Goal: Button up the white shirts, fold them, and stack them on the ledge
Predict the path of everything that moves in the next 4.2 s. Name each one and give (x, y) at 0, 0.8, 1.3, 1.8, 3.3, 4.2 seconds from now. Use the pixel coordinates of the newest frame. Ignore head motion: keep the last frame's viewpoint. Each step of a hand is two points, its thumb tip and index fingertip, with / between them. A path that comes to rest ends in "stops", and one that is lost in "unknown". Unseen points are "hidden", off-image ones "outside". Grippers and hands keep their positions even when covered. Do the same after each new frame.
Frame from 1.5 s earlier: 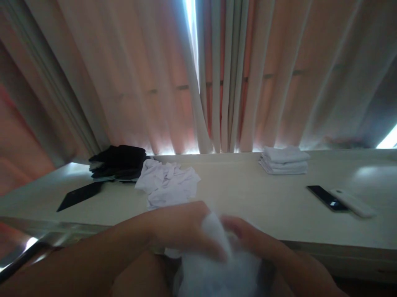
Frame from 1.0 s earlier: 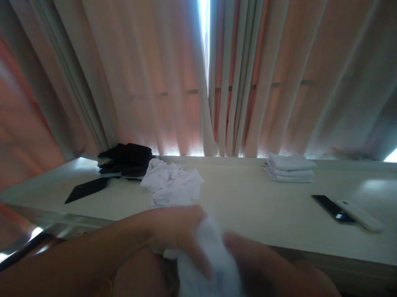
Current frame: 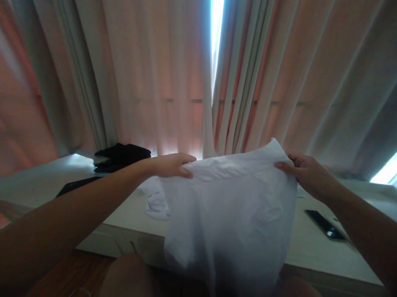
white button-up shirt: (231, 219) (230, 234) (221, 239) (216, 238) (249, 261) (204, 247)
left hand: (193, 177)/(195, 173) (171, 211)/(182, 212) (170, 228)/(170, 232) (170, 218)/(175, 218) (232, 231)/(233, 213) (209, 197)/(200, 208)
right hand: (274, 163)/(271, 163) (276, 177)/(279, 174) (284, 176)/(283, 188) (260, 191)/(260, 194) (243, 236)/(236, 240) (224, 228)/(221, 239)

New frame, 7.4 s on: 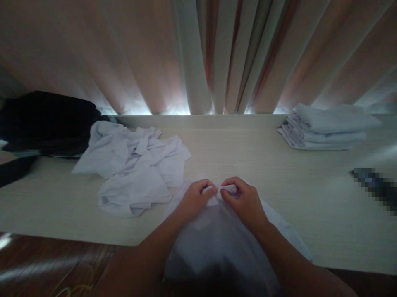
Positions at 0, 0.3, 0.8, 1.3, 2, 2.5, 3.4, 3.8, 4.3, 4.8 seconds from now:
right hand: (224, 191)/(222, 188) (228, 198)/(225, 191) (219, 193)/(219, 194) (217, 197)/(219, 197) (221, 196)/(219, 196) (222, 195)/(220, 194) stops

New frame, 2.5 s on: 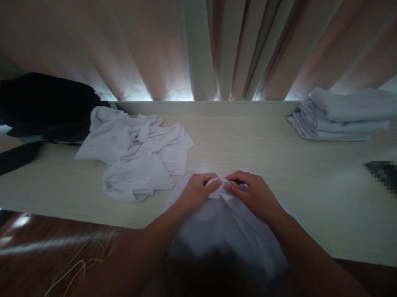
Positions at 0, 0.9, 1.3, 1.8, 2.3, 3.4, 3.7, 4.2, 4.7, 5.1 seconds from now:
left hand: (222, 180)/(221, 189) (222, 181)/(223, 187) (223, 181)/(223, 188) (223, 180)/(222, 187) (222, 180)/(222, 185) (230, 189)/(227, 189) (226, 188)/(225, 190) (228, 191)/(224, 200) (210, 170)/(208, 168) (217, 200)/(209, 209)
right hand: (225, 184)/(224, 183) (226, 185)/(224, 185) (229, 186)/(225, 186) (228, 185)/(225, 184) (227, 185)/(226, 184) (230, 189)/(231, 190) (230, 190)/(233, 194) (237, 200)/(237, 204) (235, 186)/(250, 195) (229, 198)/(232, 194)

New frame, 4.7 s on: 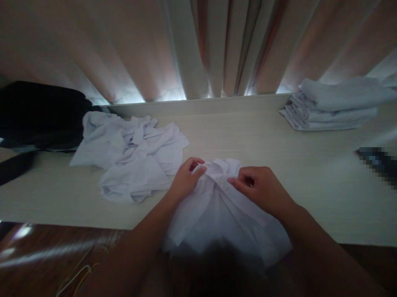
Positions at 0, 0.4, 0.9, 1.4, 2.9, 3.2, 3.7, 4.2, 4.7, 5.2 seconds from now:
left hand: (205, 167)/(204, 165) (213, 196)/(206, 205) (211, 187)/(207, 189) (216, 176)/(213, 184) (215, 183)/(213, 193) (217, 181)/(215, 191) (216, 183)/(216, 192) (221, 189)/(220, 193) stops
right hand: (229, 181)/(244, 188) (226, 194)/(229, 189) (223, 182)/(224, 181) (219, 181)/(220, 180) (216, 184)/(214, 182) (215, 185)/(213, 181) (219, 187)/(213, 181) (220, 185)/(215, 182) (220, 186)/(217, 184) (220, 186)/(219, 186)

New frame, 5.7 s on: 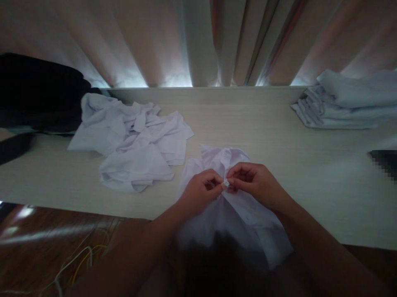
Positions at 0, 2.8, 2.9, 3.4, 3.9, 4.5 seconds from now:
left hand: (226, 185)/(224, 189) (219, 180)/(213, 188) (222, 183)/(215, 193) (218, 174)/(218, 185) (208, 163)/(205, 173) (215, 198)/(201, 203)
right hand: (228, 182)/(229, 180) (227, 177)/(229, 179) (226, 177)/(229, 180) (229, 175)/(234, 180) (237, 198)/(243, 201) (236, 192)/(247, 200)

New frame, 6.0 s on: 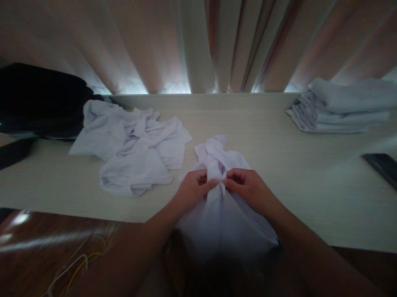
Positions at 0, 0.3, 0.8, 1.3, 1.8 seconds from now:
left hand: (220, 180)/(218, 184) (219, 181)/(217, 185) (222, 184)/(218, 187) (219, 185)/(215, 191) (216, 187)/(206, 199)
right hand: (225, 181)/(226, 186) (226, 182)/(223, 187) (223, 186)/(220, 187) (221, 186)/(218, 188) (220, 188)/(218, 190)

